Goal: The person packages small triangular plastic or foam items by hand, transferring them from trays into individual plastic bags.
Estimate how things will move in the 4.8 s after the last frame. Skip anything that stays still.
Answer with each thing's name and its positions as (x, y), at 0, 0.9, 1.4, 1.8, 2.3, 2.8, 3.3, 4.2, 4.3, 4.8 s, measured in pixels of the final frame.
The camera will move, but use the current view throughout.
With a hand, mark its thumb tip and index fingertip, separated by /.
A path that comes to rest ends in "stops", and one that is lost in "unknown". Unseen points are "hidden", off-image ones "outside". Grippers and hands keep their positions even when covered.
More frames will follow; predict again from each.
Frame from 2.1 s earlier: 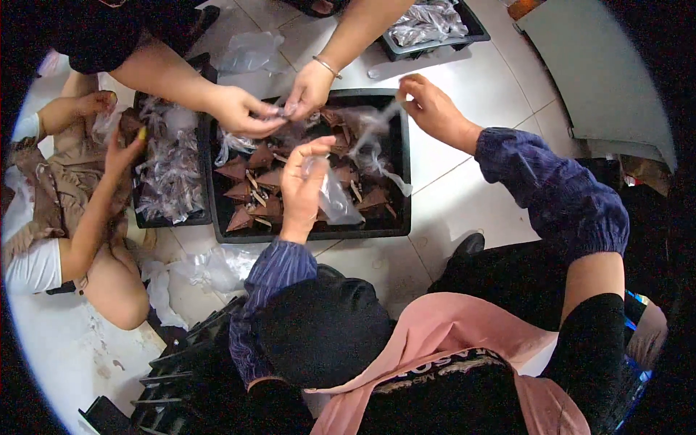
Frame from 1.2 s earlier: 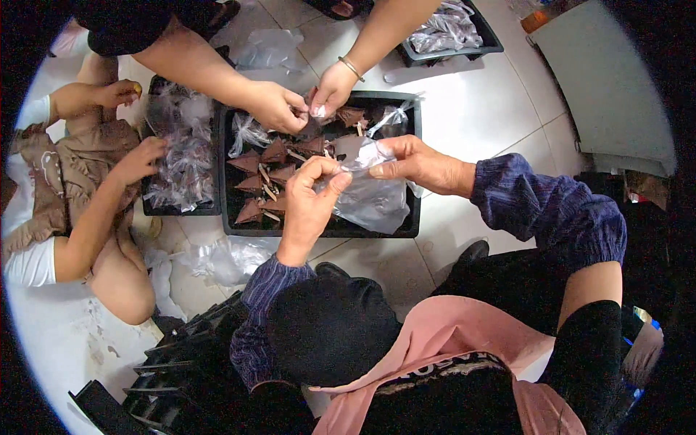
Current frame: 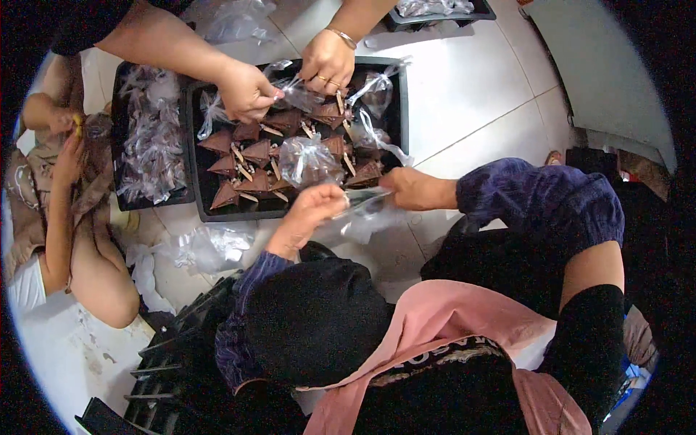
clear plastic bag: (364, 212) (357, 188) (370, 204) (379, 163) (375, 156) (375, 172) (374, 158) (399, 183) (398, 186) (386, 188)
brown triangular piece: (367, 174) (365, 186) (383, 200) (385, 162) (386, 156) (368, 187) (385, 160) (399, 189) (401, 191) (393, 189)
left hand: (344, 201)/(345, 201) (340, 186)/(336, 182) (321, 199)/(317, 204) (344, 191)/(339, 192) (334, 167)/(335, 169) (350, 161)/(346, 164) (336, 165)/(337, 164) (370, 202)/(371, 193) (379, 189)/(386, 181) (361, 212)/(372, 171)
right hand: (388, 214)/(392, 208) (364, 173)/(367, 178) (424, 189)/(391, 178) (432, 165)/(422, 160) (426, 162)/(421, 158) (405, 155)/(419, 152) (429, 147)/(415, 143) (429, 164)/(424, 156) (414, 170)/(411, 161) (411, 172)/(415, 166)

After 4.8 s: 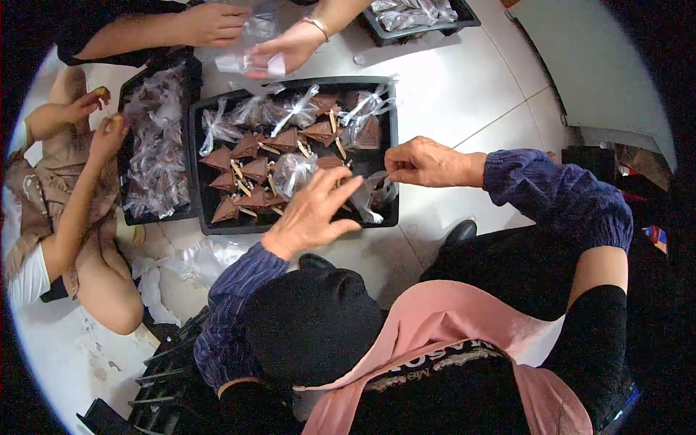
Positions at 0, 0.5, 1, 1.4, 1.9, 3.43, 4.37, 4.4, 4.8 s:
clear plastic bag: (373, 196) (377, 186) (362, 182) (356, 181) (355, 184) (358, 196) (347, 193) (347, 193) (315, 210)
brown triangular piece: (378, 197) hidden hidden hidden hidden (370, 203) (344, 196) (343, 195) (333, 192)
left hand: (351, 220)/(359, 181) (371, 182)/(378, 192) (356, 177)/(364, 182) (372, 185)/(371, 181) (344, 167)/(353, 178) (344, 184)/(349, 181) (335, 184)/(335, 179) (336, 185)/(335, 181) (339, 221)/(337, 220)
right hand: (396, 180)/(401, 174) (378, 172)/(384, 168) (371, 178)/(372, 172) (356, 177)/(354, 166) (361, 171)/(362, 163) (358, 188)/(357, 191) (350, 190)/(352, 197) (349, 190)/(353, 199) (365, 183)/(369, 189)

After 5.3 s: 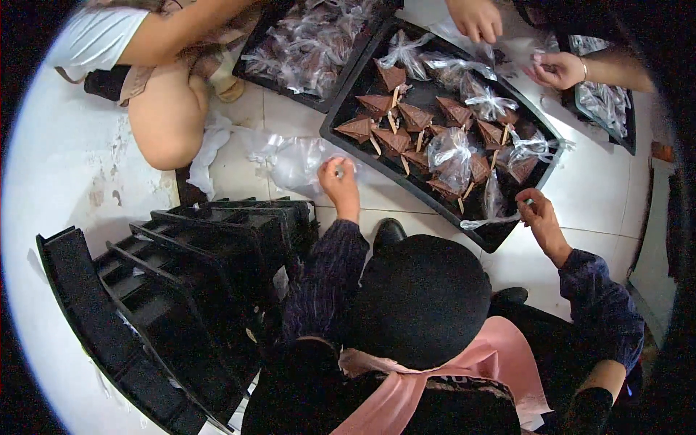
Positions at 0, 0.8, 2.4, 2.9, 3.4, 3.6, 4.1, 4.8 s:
clear plastic bag: hidden (475, 175) (551, 207) (536, 190) (544, 195) (542, 209) (538, 201) (519, 224)
clear plastic bag: hidden (395, 172) hidden hidden (495, 179) (503, 185) (520, 198) (475, 216)
left hand: (337, 163)/(328, 159) (470, 182)/(473, 141) (541, 192)/(541, 180) (514, 174)/(508, 168) (512, 186)/(523, 175) (543, 197)/(548, 186) (538, 180)/(535, 181) (501, 200)/(493, 205)
right hand: (520, 203)/(519, 202) (477, 166)/(468, 164) (567, 191)/(559, 192) (562, 182)/(553, 184) (554, 193)/(550, 195) (552, 198)/(551, 198) (546, 209)/(550, 209) (553, 208)/(549, 215)

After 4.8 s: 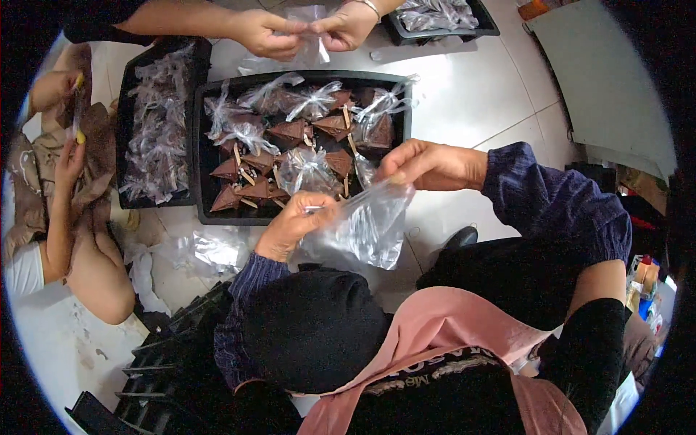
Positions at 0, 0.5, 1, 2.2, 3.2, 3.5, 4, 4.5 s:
clear plastic bag: (368, 223) (334, 186) (332, 206) (382, 198) (471, 176) (482, 180) (475, 174) (457, 195)
brown triangular piece: (338, 162) (332, 170) (327, 175) (373, 198) hidden hidden hidden hidden
clear plastic bag: (321, 245) (320, 223) hidden (354, 241) hidden hidden hidden hidden
left hand: (336, 211)/(337, 218) (324, 167)/(323, 161) (312, 188)/(313, 175) (352, 144)/(375, 144) (450, 218)/(455, 201) (487, 200)/(481, 197) (460, 205)/(459, 192) (407, 161)/(411, 141)
right hand: (391, 183)/(395, 190) (351, 162)/(348, 154) (343, 188)/(340, 164) (420, 168)/(410, 129) (475, 142)/(478, 127) (470, 150)/(470, 143) (470, 138)/(470, 134) (462, 175)/(461, 156)

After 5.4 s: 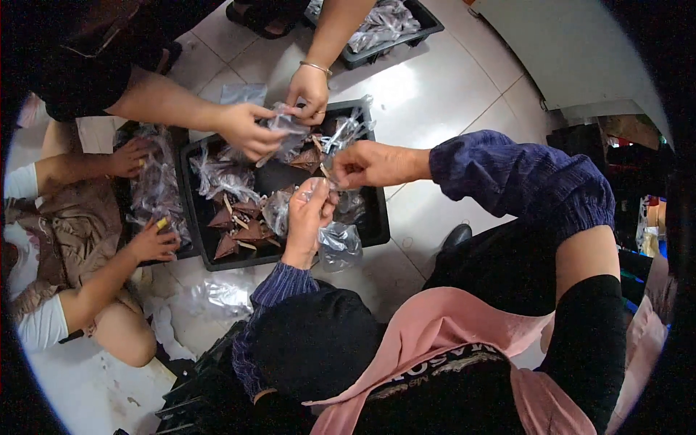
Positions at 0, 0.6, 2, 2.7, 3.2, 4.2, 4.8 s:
clear plastic bag: (344, 199) (345, 200) (333, 200) (342, 215) stops
brown triangular piece: (348, 204) (348, 208) (338, 211) (338, 217) stops
clear plastic bag: (338, 246) (331, 247) (309, 259) (297, 208) (306, 244) (310, 248) (292, 236)
left hand: (323, 183)/(330, 189) (325, 186)/(332, 187) (283, 219)/(288, 210) (274, 217)/(272, 206) (291, 239)/(288, 225) (289, 243)/(293, 242) (269, 224)/(281, 238)
right hand: (344, 189)/(344, 181) (338, 194)/(336, 187) (340, 172)/(342, 164) (311, 203)/(304, 196) (299, 229)/(307, 225) (298, 239)/(289, 229) (343, 200)/(336, 186)

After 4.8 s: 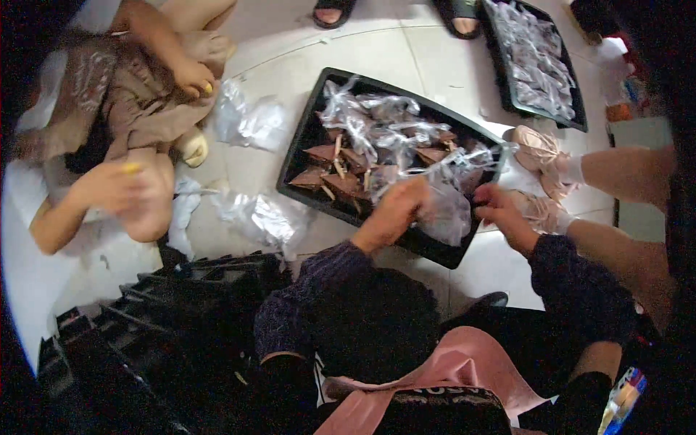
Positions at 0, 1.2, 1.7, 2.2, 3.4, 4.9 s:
clear plastic bag: (444, 209) (431, 179) (450, 190) (472, 212) (484, 202) (492, 214)
brown triangular piece: (431, 156) hidden hidden (452, 193) (476, 202) hidden
left hand: (431, 187)/(433, 204) (412, 164)/(411, 156) (437, 159)/(431, 166) (464, 205)/(464, 179) (442, 220)/(449, 215) (492, 215)/(500, 203)
right hand: (482, 209)/(482, 195) (428, 160)/(433, 152) (455, 170)/(456, 164) (480, 183)/(482, 191) (512, 226)/(514, 219) (503, 209)/(502, 198)

